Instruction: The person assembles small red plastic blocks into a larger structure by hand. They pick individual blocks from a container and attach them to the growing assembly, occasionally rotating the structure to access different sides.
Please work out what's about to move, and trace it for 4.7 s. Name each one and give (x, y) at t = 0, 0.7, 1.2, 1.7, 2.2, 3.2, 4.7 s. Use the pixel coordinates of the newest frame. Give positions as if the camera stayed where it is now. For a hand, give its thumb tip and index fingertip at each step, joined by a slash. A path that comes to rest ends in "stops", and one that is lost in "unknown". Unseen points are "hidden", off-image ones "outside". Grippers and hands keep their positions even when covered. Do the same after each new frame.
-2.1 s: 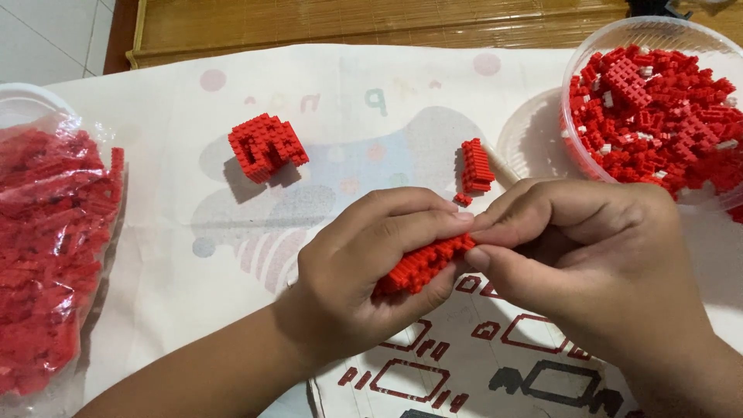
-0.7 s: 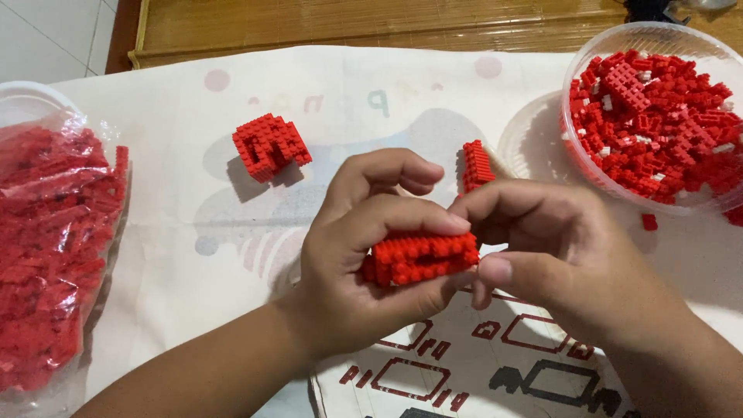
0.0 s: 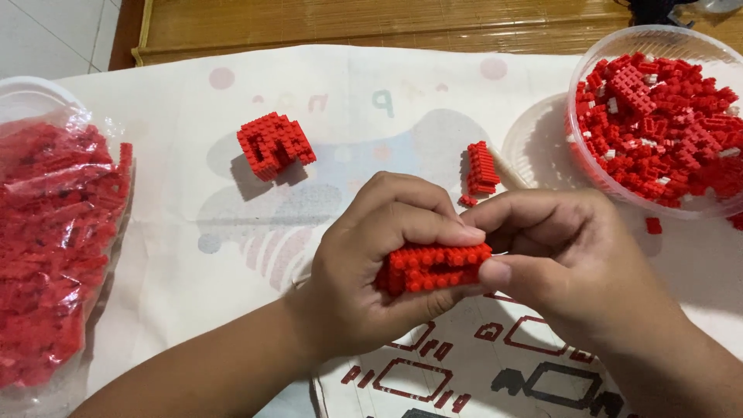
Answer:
hollow red block assembly: (432, 266) (420, 242) (441, 177) (430, 187) (432, 193) (437, 191) (447, 205)
left hand: (464, 287)/(468, 233) (466, 270)/(450, 213) (439, 202)/(434, 150) (449, 226)/(436, 143) (457, 240)/(448, 155) (413, 190)/(444, 167) (458, 225)/(462, 180)
right hand: (477, 269)/(452, 234) (543, 222)/(466, 202) (457, 208)/(483, 187) (449, 215)/(453, 170) (444, 223)/(450, 194) (661, 115)/(664, 110) (675, 122)/(647, 92)

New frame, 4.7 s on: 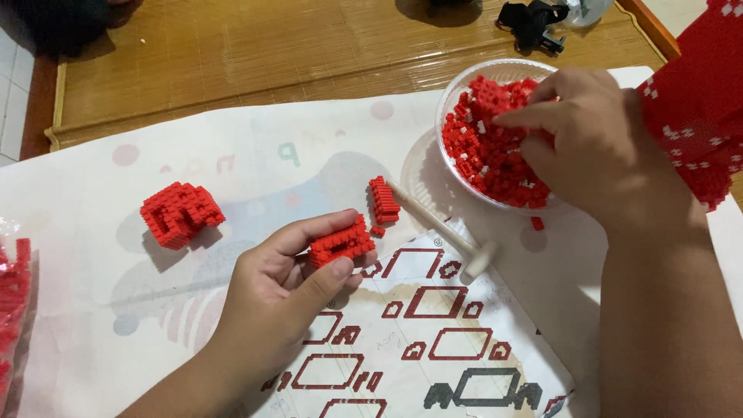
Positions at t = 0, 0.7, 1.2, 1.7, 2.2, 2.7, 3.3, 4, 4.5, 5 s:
flat plate of joined red blocks: (490, 98) hidden hidden hidden hidden (520, 155) (505, 123) (482, 112) stops
right hand: (529, 136)/(502, 115) (496, 183)/(490, 136) (486, 182)/(480, 140) (517, 112)/(514, 99) (531, 136)/(545, 149) (539, 152)/(534, 136) (541, 93)/(543, 74) (534, 189)/(507, 153) (505, 188)/(489, 151) (502, 177)/(495, 161)

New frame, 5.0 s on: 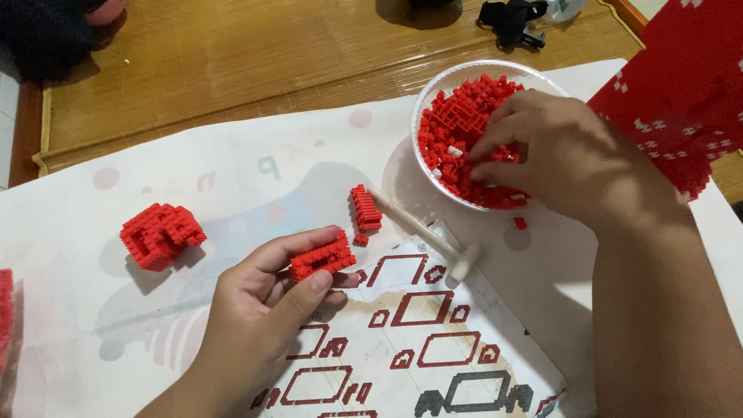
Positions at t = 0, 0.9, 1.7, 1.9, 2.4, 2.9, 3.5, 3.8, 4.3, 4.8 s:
hollow red block assembly: (322, 259) (332, 276) (313, 333) (311, 334) (312, 335) (312, 331) stops
small red block: hidden (374, 199) (334, 306) (332, 307) (334, 311) (332, 308) stops
left hand: (327, 274)/(336, 235) (337, 309)/(349, 240) (259, 330)/(353, 284) (243, 335)/(354, 284) (256, 334)/(349, 289) (261, 327)/(348, 290) (261, 326)/(348, 289) (260, 325)/(346, 290) (262, 325)/(344, 293) (270, 322)/(347, 298)
right hand: (480, 177)/(473, 162) (390, 214)/(368, 183) (341, 332)/(321, 269) (343, 342)/(323, 271) (344, 348)/(326, 277) (337, 335)/(324, 276) (341, 334)/(333, 280) (341, 332)/(332, 276) (335, 334)/(328, 279) (333, 334)/(330, 284)

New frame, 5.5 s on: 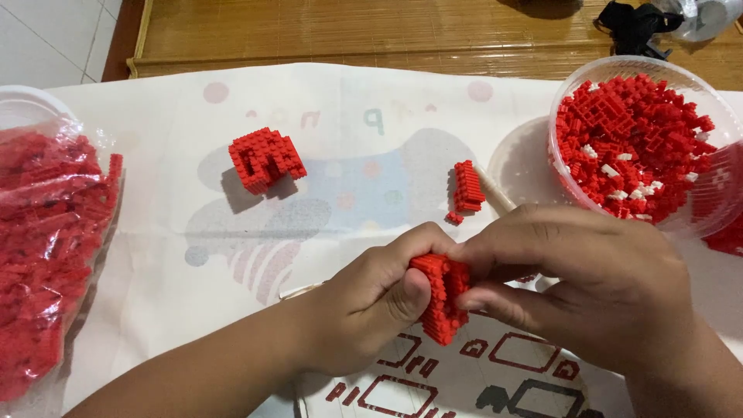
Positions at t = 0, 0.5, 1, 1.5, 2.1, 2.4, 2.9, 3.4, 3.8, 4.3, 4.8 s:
hollow red block assembly: (439, 297) (441, 300) (439, 294) (440, 307) (439, 303) (439, 303) (440, 299) (442, 298) (422, 266) (408, 264) (418, 273)
left hand: (419, 279)/(468, 280) (418, 283)/(466, 275) (423, 280)/(465, 272) (414, 297)/(469, 275) (416, 291)/(464, 277) (419, 290)/(462, 279) (425, 286)/(461, 280) (431, 285)/(456, 283) (453, 291)/(440, 268) (432, 279)/(433, 275) (435, 303)/(445, 241)
right hand: (456, 304)/(462, 261) (458, 306)/(461, 263) (463, 291)/(457, 254) (460, 318)/(458, 261) (455, 316)/(458, 261) (455, 305)/(462, 264) (465, 299)/(462, 262) (470, 303)/(463, 262) (449, 281)/(447, 246) (439, 286)/(433, 255) (433, 295)/(440, 273)

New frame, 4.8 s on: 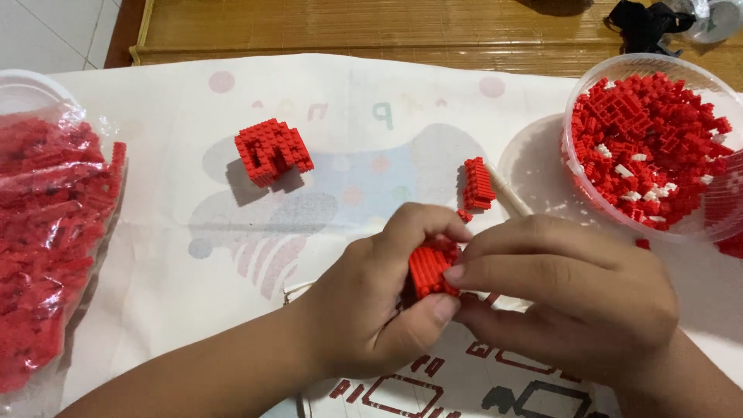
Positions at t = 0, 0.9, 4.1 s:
hollow red block assembly: (431, 271) (435, 262) (431, 289)
left hand: (447, 302)/(457, 239) (447, 280)/(450, 254) (419, 334)/(446, 258)
right hand: (445, 293)/(454, 272) (465, 295)/(461, 253) (472, 305)/(464, 285)

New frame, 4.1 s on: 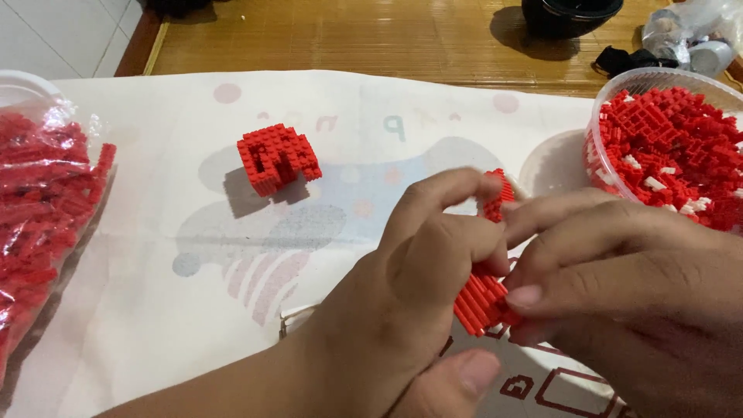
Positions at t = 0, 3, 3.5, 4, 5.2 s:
hollow red block assembly: (483, 300) (520, 373) (523, 378) (523, 341) (496, 263)
left hand: (489, 353)/(506, 255) (550, 408)/(532, 327) outside/(543, 329) (567, 409)/(514, 316) (503, 316)/(526, 203)

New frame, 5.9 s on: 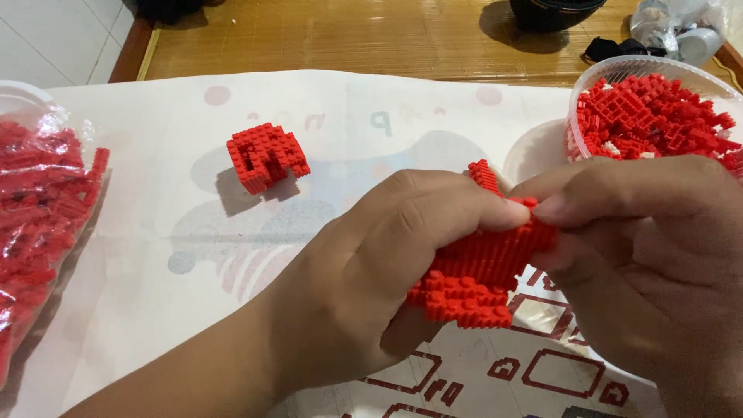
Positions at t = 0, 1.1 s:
hollow red block assembly: (478, 265) (474, 222)
left hand: (476, 292)/(505, 212) (466, 289)/(473, 158)
right hand: (544, 244)/(570, 204) (536, 247)/(500, 173)

